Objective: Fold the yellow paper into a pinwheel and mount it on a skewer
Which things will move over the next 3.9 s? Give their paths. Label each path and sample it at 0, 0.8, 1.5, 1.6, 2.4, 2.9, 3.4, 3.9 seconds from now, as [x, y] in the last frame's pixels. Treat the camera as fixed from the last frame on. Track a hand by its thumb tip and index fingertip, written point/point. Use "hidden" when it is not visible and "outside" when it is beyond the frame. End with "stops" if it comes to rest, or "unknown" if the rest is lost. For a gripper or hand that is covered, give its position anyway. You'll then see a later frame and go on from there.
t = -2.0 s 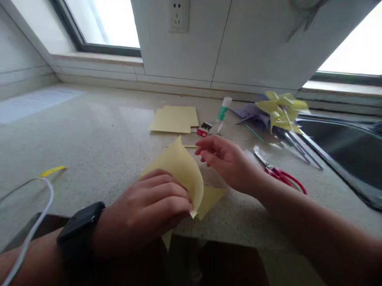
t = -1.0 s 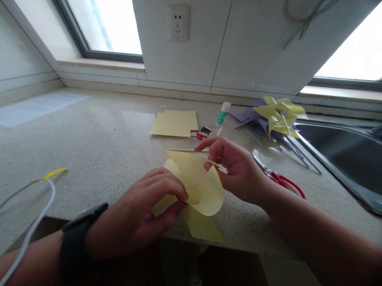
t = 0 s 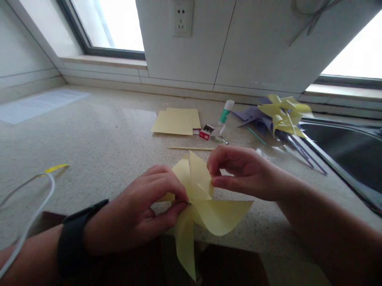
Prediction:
yellow paper pinwheel: [193, 200] [192, 197] [191, 196] [192, 197] [198, 206] [193, 200] [190, 191] [187, 182]
left hand: [178, 204]/[187, 206] [181, 203]/[185, 202] [183, 200]/[187, 192] [183, 201]/[187, 197] [183, 217]/[197, 222] [184, 216]/[194, 222] [173, 195]/[183, 183] [171, 161]/[169, 150]
right hand: [212, 183]/[214, 176] [200, 193]/[204, 196] [202, 199]/[202, 202] [202, 200]/[202, 203] [212, 179]/[202, 166] [201, 218]/[201, 211] [202, 197]/[202, 198] [206, 190]/[204, 194]

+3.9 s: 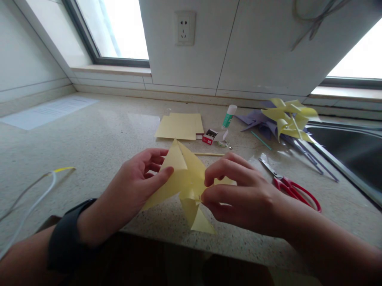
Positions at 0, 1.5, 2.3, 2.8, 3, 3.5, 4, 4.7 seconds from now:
yellow paper pinwheel: [190, 189] [190, 197] [190, 202] [194, 198] [194, 187] [196, 164] [187, 178] [196, 174]
left hand: [174, 167]/[173, 156] [169, 193]/[181, 196] [172, 208]/[184, 208] [172, 207]/[190, 204] [168, 201]/[176, 167] [187, 216]/[186, 172] [190, 201]/[189, 174] [186, 202]/[191, 180]
right hand: [209, 198]/[207, 202] [206, 200]/[204, 204] [200, 208]/[200, 211] [202, 200]/[204, 201] [210, 189]/[213, 192] [214, 172]/[221, 169] [206, 185]/[204, 189] [204, 178]/[204, 174]

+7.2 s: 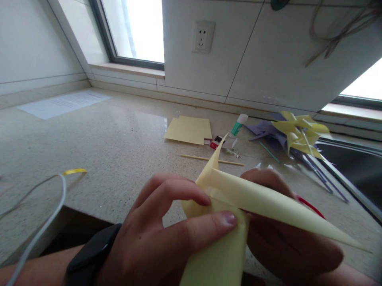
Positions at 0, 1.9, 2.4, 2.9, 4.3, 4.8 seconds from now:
yellow paper pinwheel: [227, 203] [220, 203] [218, 202] [192, 183] hidden [212, 166]
left hand: [208, 245]/[229, 220] [197, 204]/[201, 209] [196, 204]/[196, 211] [192, 178]/[197, 177] [192, 192]/[205, 186] [199, 175]/[193, 156]

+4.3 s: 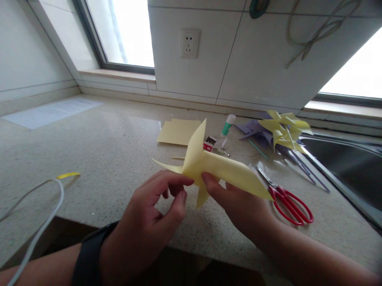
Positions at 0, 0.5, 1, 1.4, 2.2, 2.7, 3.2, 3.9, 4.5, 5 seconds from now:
yellow paper pinwheel: hidden [199, 166] [195, 171] [197, 171] [201, 173] [197, 199] [190, 200] [189, 199] [214, 154] [206, 165]
left hand: [180, 192]/[191, 185] [186, 175]/[181, 158] [189, 182]/[193, 176] [191, 186]/[196, 176] [164, 154]/[183, 154] [168, 163]/[177, 179] [184, 189]/[187, 195] [180, 184]/[184, 193] [178, 181]/[185, 198] [164, 160]/[166, 168]

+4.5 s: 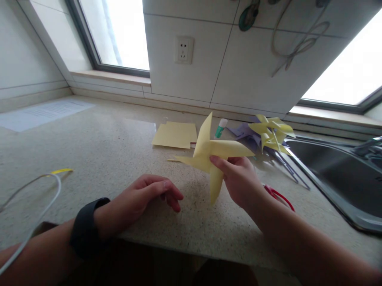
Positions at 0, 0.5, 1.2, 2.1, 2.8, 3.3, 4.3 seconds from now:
yellow paper pinwheel: [207, 156] [199, 167] [186, 180] [191, 173] [205, 161] [206, 160] [227, 143]
left hand: [173, 183]/[180, 199] [159, 163]/[161, 171] [183, 181]/[186, 179] [176, 172]/[178, 177] [168, 171]/[168, 172] [169, 176]/[169, 175] [176, 188]/[178, 187]
right hand: [209, 156]/[208, 152] [201, 168]/[198, 160] [189, 180]/[186, 174] [194, 172]/[191, 167] [209, 160]/[204, 156] [210, 158]/[206, 154] [230, 141]/[227, 140]

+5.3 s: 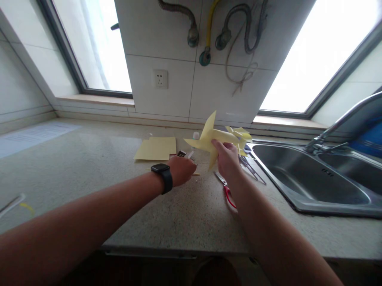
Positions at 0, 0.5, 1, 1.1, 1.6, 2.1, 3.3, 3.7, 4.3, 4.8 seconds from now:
yellow paper pinwheel: [210, 141] [223, 131] [218, 136] [218, 139] [211, 139] [204, 144] [208, 142] stops
wooden skewer: [196, 174] [201, 172] [223, 200] [202, 198] [178, 197] [178, 193] [177, 205] [169, 206] [173, 202] [177, 191]
left hand: [194, 175]/[189, 171] [217, 175]/[218, 178] [254, 207]/[258, 208] [226, 193]/[226, 191] [187, 168]/[185, 170] [184, 166]/[184, 170] [183, 175]/[176, 180] [168, 198]/[181, 197] [175, 204]/[171, 216] [181, 193]/[184, 194]
right hand: [213, 140]/[210, 139] [224, 135]/[222, 133] [222, 137]/[222, 136] [221, 137]/[218, 138] [213, 139]/[213, 138] [205, 143]/[204, 141] [209, 142]/[210, 140] stops

